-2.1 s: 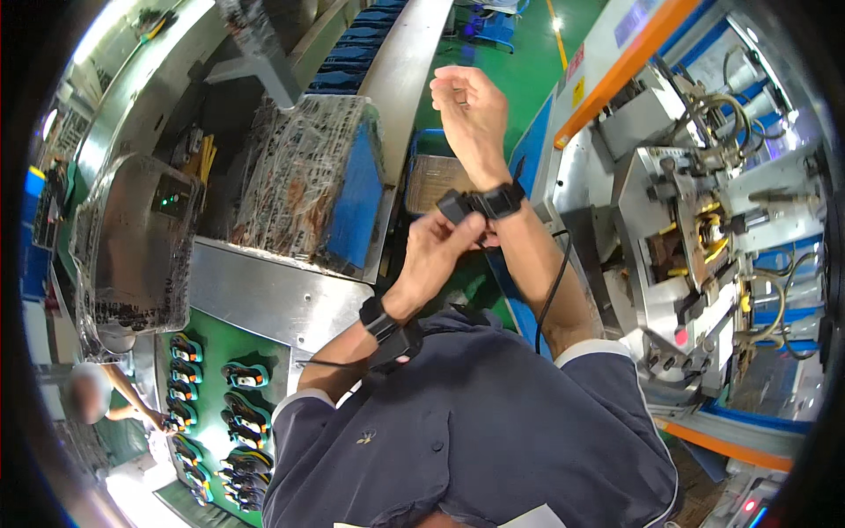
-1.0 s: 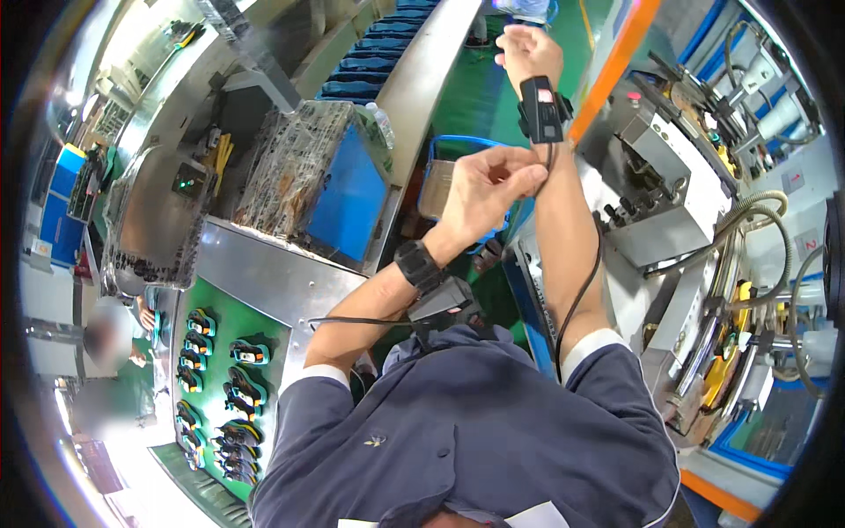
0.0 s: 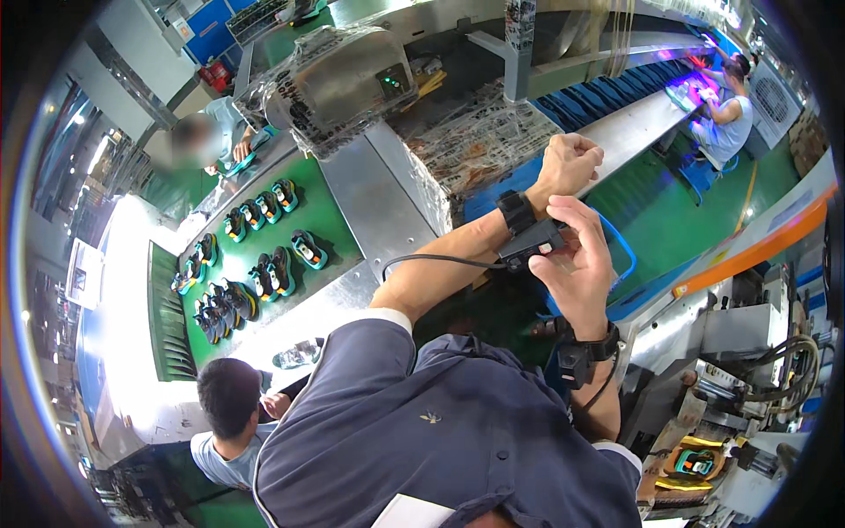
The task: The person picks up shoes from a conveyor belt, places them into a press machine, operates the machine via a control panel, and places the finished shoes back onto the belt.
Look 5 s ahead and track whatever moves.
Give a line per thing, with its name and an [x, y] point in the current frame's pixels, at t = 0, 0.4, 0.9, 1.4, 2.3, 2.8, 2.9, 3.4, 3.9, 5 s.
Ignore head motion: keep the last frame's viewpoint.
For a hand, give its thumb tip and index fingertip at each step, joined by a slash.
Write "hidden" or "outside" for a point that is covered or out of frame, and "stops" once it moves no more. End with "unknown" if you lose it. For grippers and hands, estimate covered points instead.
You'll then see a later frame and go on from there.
left hand: [598, 151]/[595, 155] [604, 149]/[601, 148] [611, 129]/[604, 104] [600, 130]/[617, 147] [619, 218]/[638, 231] [594, 207]/[607, 217] [597, 196]/[595, 188] [560, 160]/[563, 164] [517, 156]/[511, 145] [477, 174]/[485, 170]
right hand: [529, 258]/[556, 207] [536, 268]/[551, 227] [520, 266]/[550, 232] [525, 267]/[539, 240] [510, 300]/[514, 262] [497, 311]/[498, 274] [506, 302]/[509, 272] [491, 300]/[496, 256] [441, 278]/[455, 251] outside

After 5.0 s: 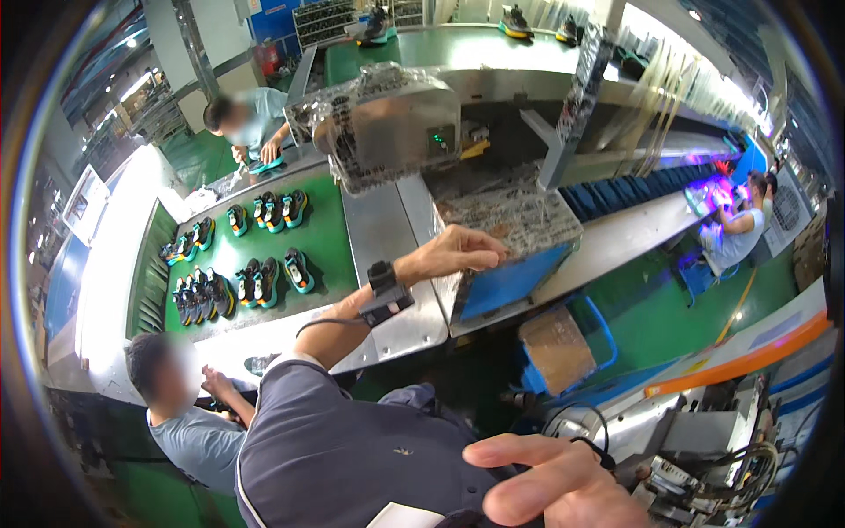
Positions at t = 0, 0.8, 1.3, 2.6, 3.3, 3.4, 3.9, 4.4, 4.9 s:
black sneaker with teal and yellow sole: outside outside outside outside outside outside [633, 463] [604, 415] [510, 390]
black sneaker with teal sole: [376, 28] [376, 28] [394, 33] outside outside outside outside outside outside
left hand: [497, 258]/[504, 254] [497, 248]/[507, 227] [488, 250]/[504, 225] outside/[637, 527] outside outside [617, 464]/[632, 444] [587, 432]/[589, 415] [498, 411]/[493, 380]
right hand: outside [407, 21]/[382, 8] [405, 20]/[396, 17] outside unknown

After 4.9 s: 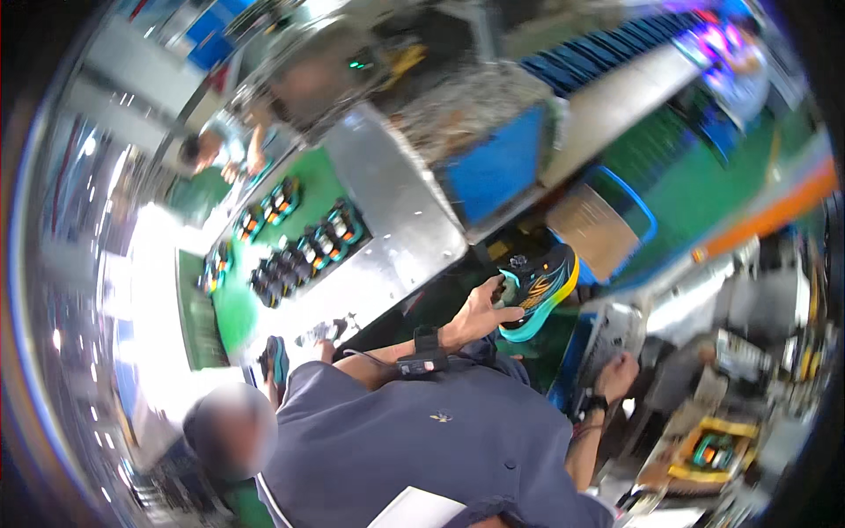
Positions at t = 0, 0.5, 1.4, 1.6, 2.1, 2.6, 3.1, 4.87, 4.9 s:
black sneaker with teal and yellow sole: [535, 286] [370, 225] [338, 229] stops
black sneaker with teal sole: [714, 453] [714, 453] [714, 453] [714, 453] [714, 453] [714, 453] [714, 453] [623, 335] [611, 331]
black sneaker with teal and yellow sole: hidden hidden outside outside [474, 7] [719, 332] outside [726, 448] [726, 448]
left hand: [522, 313]/[512, 280] [369, 227]/[367, 228] [326, 186]/[320, 188] [371, 201]/[372, 195] [371, 64]/[411, 37] [716, 331]/[725, 329] [709, 483]/[719, 465] [594, 347]/[595, 310] [584, 344]/[583, 310]
right hand: [619, 358]/[625, 353] [605, 27]/[610, 16] outside outside outside [710, 423]/[726, 372] outside [620, 367]/[625, 363] [617, 364]/[622, 360]

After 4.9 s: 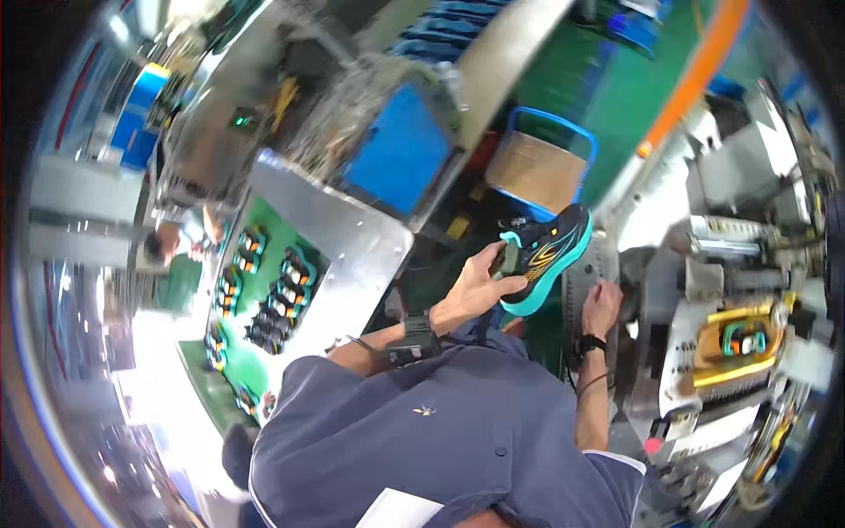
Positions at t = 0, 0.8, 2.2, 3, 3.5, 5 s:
black sneaker with teal sole: [545, 256] [311, 253] [293, 252] stops
black sneaker with teal and yellow sole: [745, 339] [745, 339] [745, 339] [745, 339] [745, 339] [577, 240]
black sneaker with teal sole: hidden hidden [176, 59] [646, 289] [693, 440] [744, 331]
left hand: [526, 280]/[516, 246] [315, 250]/[308, 258] [303, 229]/[287, 227] [648, 286]/[670, 235] [739, 348]/[741, 328] [543, 272]/[542, 216]
right hand: [598, 287]/[601, 280] outside [175, 59]/[171, 47] [657, 356]/[670, 332] [673, 444]/[689, 452] [628, 297]/[629, 291]

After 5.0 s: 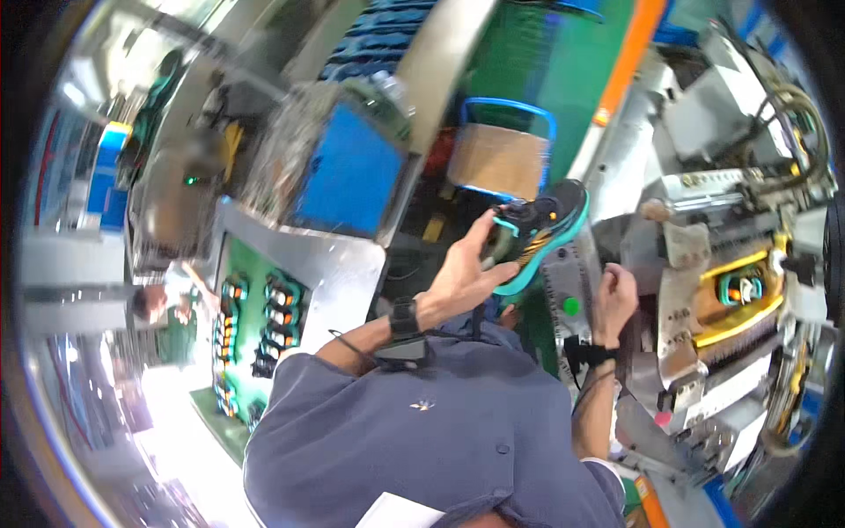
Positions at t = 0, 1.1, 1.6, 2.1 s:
black sneaker with teal and yellow sole: [539, 234] [283, 277] [278, 272] [262, 275]
left hand: [512, 271]/[502, 213] [295, 278]/[284, 286] [301, 275]/[288, 286] [289, 271]/[279, 270]
right hand: [612, 274]/[612, 268] [151, 76]/[148, 72] unknown

